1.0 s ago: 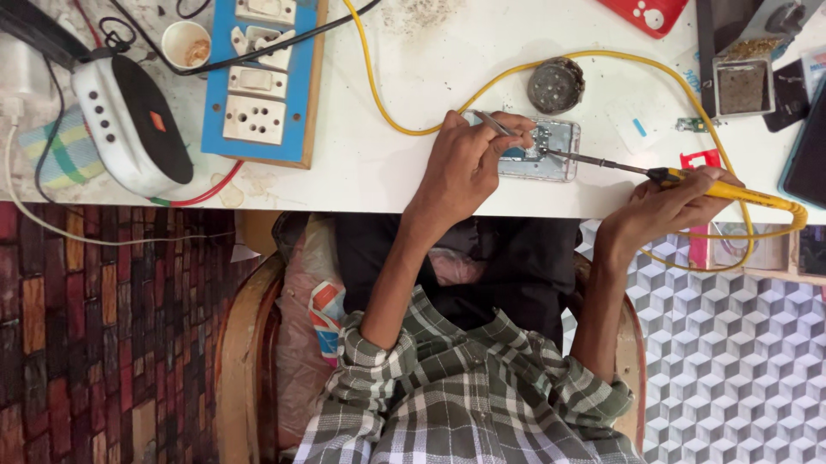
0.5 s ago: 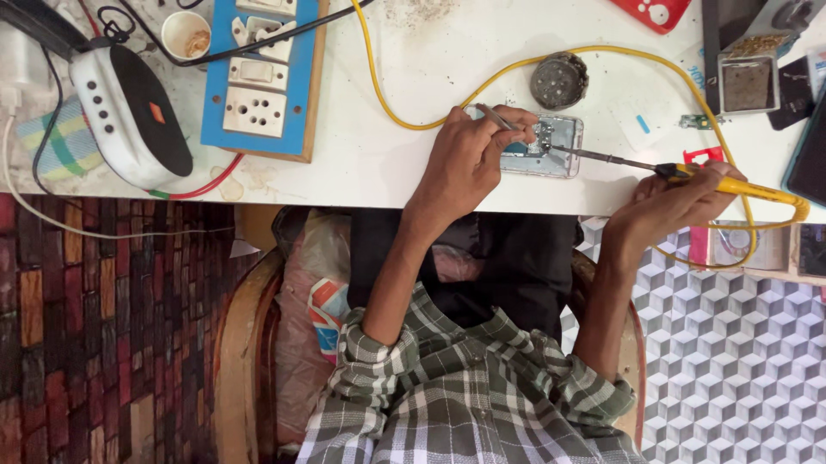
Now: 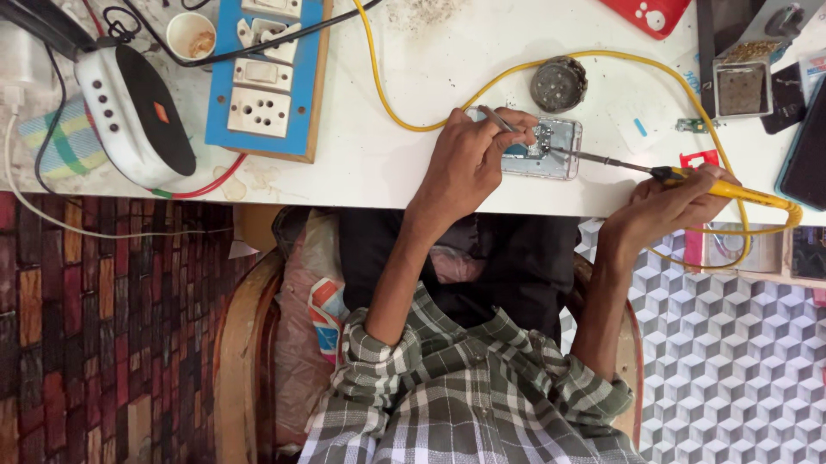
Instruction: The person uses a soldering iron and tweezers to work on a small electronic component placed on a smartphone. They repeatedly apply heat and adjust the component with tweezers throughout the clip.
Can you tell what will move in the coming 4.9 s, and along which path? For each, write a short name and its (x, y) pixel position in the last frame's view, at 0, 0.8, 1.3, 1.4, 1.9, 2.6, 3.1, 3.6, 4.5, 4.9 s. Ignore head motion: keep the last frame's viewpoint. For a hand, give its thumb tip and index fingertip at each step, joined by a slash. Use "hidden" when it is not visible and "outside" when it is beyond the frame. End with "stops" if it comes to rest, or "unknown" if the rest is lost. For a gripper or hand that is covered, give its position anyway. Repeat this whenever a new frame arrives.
yellow soldering iron: (687, 178) (700, 146) (710, 157) (699, 159) (696, 136) (707, 158) (693, 160) (678, 146) stops
round dark metal tin: (559, 85) (559, 85) (559, 85) (559, 85) (579, 38) (592, 53) stops
right hand: (719, 170)/(703, 177) (736, 148)/(710, 144) (752, 158)/(707, 171) (732, 154)/(705, 162) (718, 141)/(697, 144) (752, 148)/(713, 165) (731, 148)/(713, 159) (715, 125)/(689, 143) (717, 130)/(695, 146) (709, 132)/(694, 147)

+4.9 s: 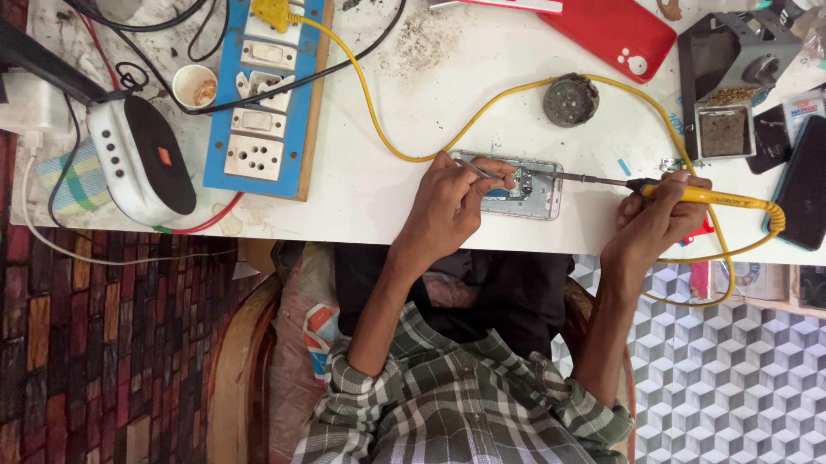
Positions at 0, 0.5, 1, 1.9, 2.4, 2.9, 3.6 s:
left hand: (489, 183)/(503, 178) (488, 183)/(494, 189) (487, 182)/(492, 192) (484, 183)/(491, 192) (484, 184)/(503, 177) stops

